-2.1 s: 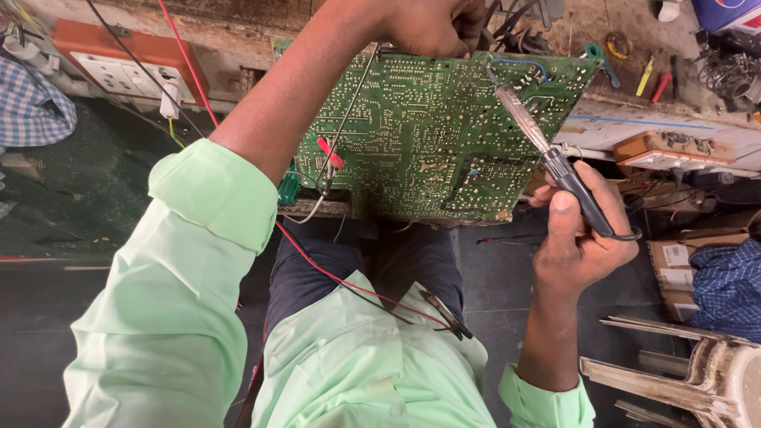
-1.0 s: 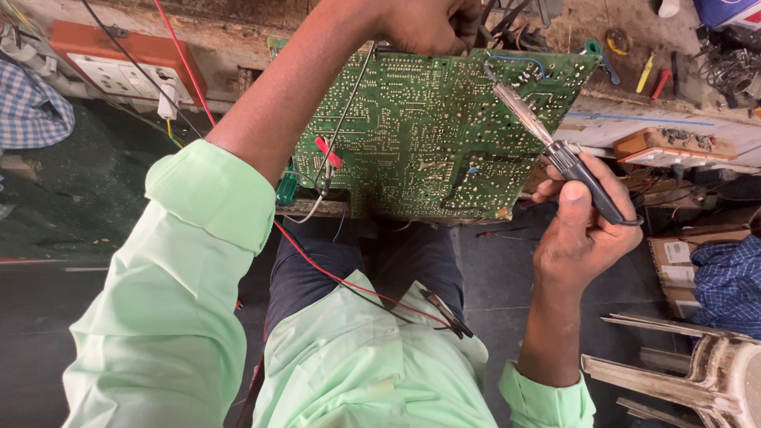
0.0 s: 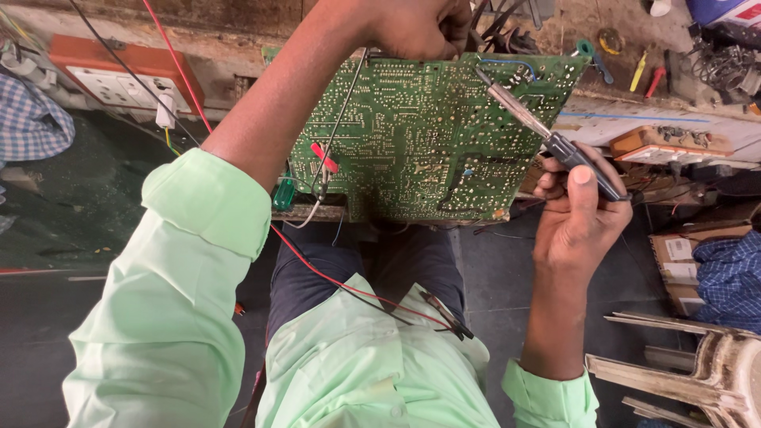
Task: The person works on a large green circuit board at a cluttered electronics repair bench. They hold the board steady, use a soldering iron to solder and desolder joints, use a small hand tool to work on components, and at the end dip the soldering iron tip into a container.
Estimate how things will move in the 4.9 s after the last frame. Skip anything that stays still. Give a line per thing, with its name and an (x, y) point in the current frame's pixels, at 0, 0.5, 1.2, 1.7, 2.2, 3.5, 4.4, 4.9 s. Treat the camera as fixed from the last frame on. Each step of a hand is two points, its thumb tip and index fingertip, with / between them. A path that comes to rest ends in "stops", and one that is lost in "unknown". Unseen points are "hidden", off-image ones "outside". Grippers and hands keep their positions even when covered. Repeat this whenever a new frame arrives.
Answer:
black-handled soldering iron: (551, 139) (550, 140) (545, 146) (540, 149) (614, 171) hidden hidden hidden
small white cable connector: hidden hidden hidden hidden (448, 31) outside outside outside
left hand: (442, 57)/(442, 50) (440, 61)/(439, 54) (441, 59)/(440, 55) (444, 60)/(440, 55) (438, 34)/(440, 24) outside outside outside
right hand: (585, 170)/(578, 143) (582, 172)/(579, 147) (570, 182)/(571, 155) (561, 184)/(569, 153) (633, 204)/(625, 185) (731, 94)/(718, 90) (574, 133)/(570, 115) (405, 51)/(413, 7)

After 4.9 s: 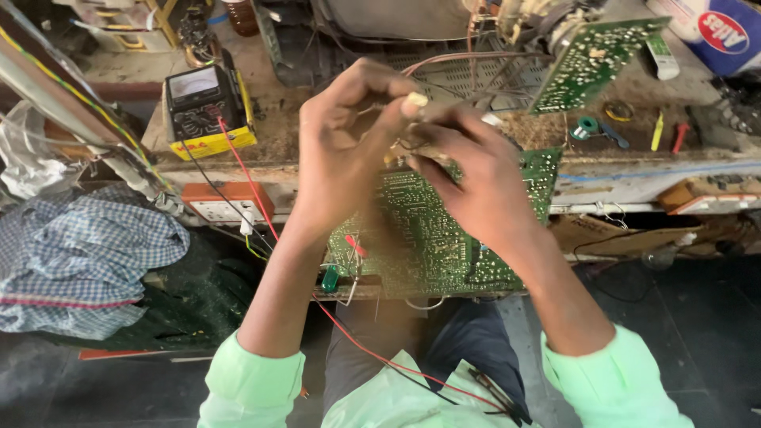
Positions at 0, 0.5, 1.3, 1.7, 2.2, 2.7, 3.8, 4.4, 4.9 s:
small blue wire cutter: (615, 136) (615, 136) (615, 136) (615, 136) (615, 136) (615, 136) (615, 136) (656, 131) (480, 272)
small white cable connector: (417, 100) (456, 227) (481, 264) (482, 263) (487, 255) (482, 266) (483, 256) (464, 262) (481, 264)
left hand: (410, 103)/(413, 96) (443, 227)/(440, 217) (464, 262)/(463, 262) (472, 258)/(470, 260) (470, 258)/(470, 253) (467, 259)/(472, 252) (456, 264)/(457, 245) (452, 268)/(447, 261) (468, 273)/(469, 265)
right hand: (418, 166)/(417, 137) (433, 136)/(414, 128) (485, 268)/(478, 264) (490, 263)/(483, 258) (482, 263)/(480, 254) (473, 270)/(477, 268) (627, 176)/(627, 172) (653, 136)/(680, 122) (473, 287)/(489, 247)

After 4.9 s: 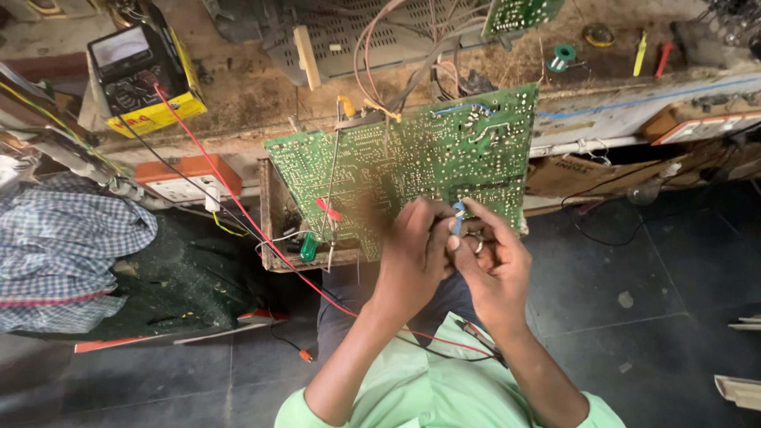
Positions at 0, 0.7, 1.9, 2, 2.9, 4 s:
small blue wire cutter: (458, 221) (451, 217) hidden hidden (454, 210) (501, 84)
small white cable connector: (459, 214) (448, 209) (455, 218) (456, 216) (517, 192) hidden
short blue jumper wire: (459, 109) (459, 109) (459, 109) (459, 109) (459, 109) (478, 77)
left hand: (446, 225)/(447, 216) (436, 216)/(435, 210) (438, 237)/(445, 226) (445, 237)/(448, 228) (446, 235)/(439, 230) (413, 217)/(410, 212)
right hand: (454, 238)/(466, 196) (458, 232)/(464, 217) (456, 235)/(455, 224) (458, 235)/(455, 224) (478, 222)/(467, 215) (501, 79)/(505, 75)

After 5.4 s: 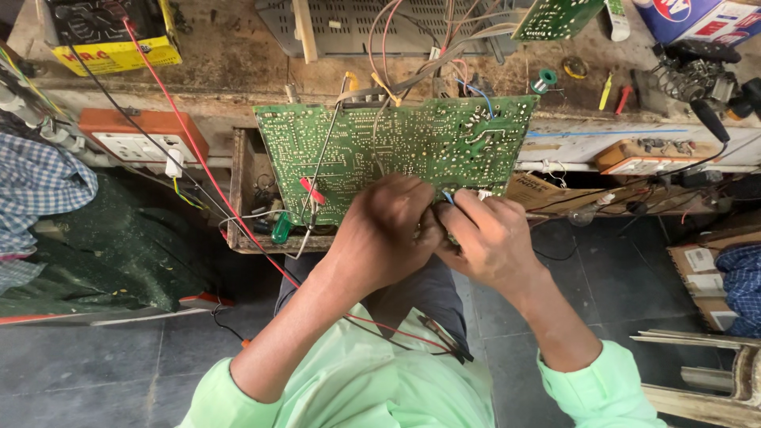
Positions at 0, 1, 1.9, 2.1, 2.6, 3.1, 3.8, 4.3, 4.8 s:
small blue wire cutter: (448, 197) (450, 197) (598, 146) (574, 155) (543, 172) (544, 173) (525, 85) (505, 135) (530, 141)
short blue jumper wire: (480, 94) (480, 94) (480, 94) (480, 94) (480, 94) (480, 94) (476, 91) (486, 127) (485, 131)
left hand: (427, 217)/(419, 211) (442, 223)/(432, 210) (453, 101)/(449, 82) (456, 95)/(454, 79) (454, 86)/(461, 74) (436, 116)/(427, 98) (399, 179)/(389, 169) (451, 153)/(441, 150) (463, 145)/(453, 149)
right hand: (436, 230)/(445, 214) (436, 234)/(453, 217) (567, 160)/(571, 133) (546, 170)/(546, 151) (517, 187)/(516, 169) (505, 182)/(513, 169) (489, 101)/(491, 100) (473, 151)/(477, 138) (487, 148)/(494, 139)

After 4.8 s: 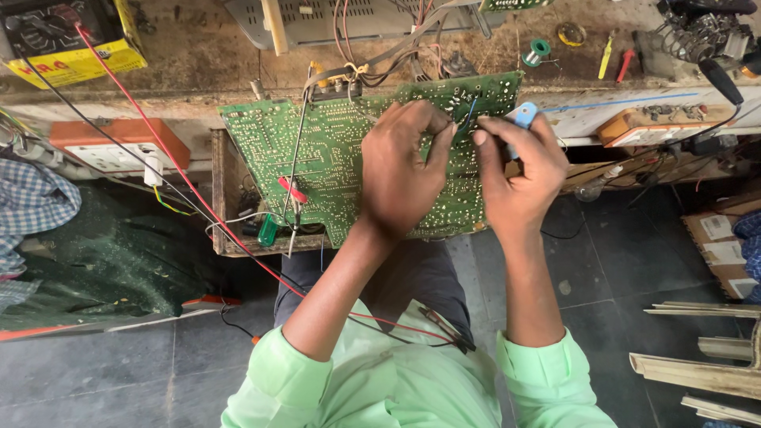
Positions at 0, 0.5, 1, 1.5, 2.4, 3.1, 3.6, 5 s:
black-handled soldering iron: (706, 65) (706, 65) (706, 65) (706, 65) (706, 65) (706, 65) (706, 65) (754, 90)
small blue wire cutter: (521, 119) (501, 99) (493, 87) (502, 85) (602, 115) (583, 72) stops
short blue jumper wire: (470, 112) (472, 104) hidden hidden (438, 99) (437, 100) stops
left hand: (450, 128)/(438, 133) (447, 138)/(440, 134) (440, 127)/(429, 130) (445, 123)/(434, 130) (434, 111)/(425, 120) (429, 114)/(423, 122) (422, 114)/(415, 119) (419, 120)/(412, 124)
right hand: (477, 129)/(482, 119) (467, 123)/(470, 121) (466, 110)/(470, 110) (468, 102)/(475, 104) (587, 129)/(623, 90) (614, 76)/(613, 90) (713, 100)/(710, 104) outside

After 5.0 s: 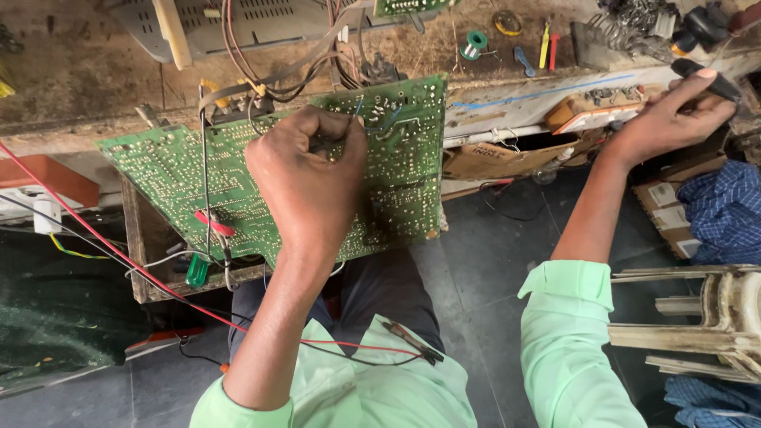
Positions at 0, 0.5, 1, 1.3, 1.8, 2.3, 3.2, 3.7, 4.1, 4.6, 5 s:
black-handled soldering iron: (680, 67) (542, 76) (531, 73) (529, 75) (528, 75) (528, 77) (587, 87) (494, 149) (464, 150) (460, 153) (449, 163)
left hand: (351, 124)/(344, 129) (353, 122)/(346, 129) (356, 121)/(347, 128) (356, 121)/(348, 131) (357, 122)/(349, 131) (357, 123)/(349, 133) (366, 115)/(360, 129) (368, 108)/(358, 126) stops
right hand: (713, 84)/(710, 82) (584, 70)/(575, 81) (570, 72)/(567, 75) (569, 72)/(569, 73) (569, 74)/(569, 72) (568, 74)/(569, 73) (632, 105)/(652, 89) (559, 177)/(586, 145) (533, 179)/(561, 142) (522, 182)/(550, 145) (506, 196)/(535, 163)

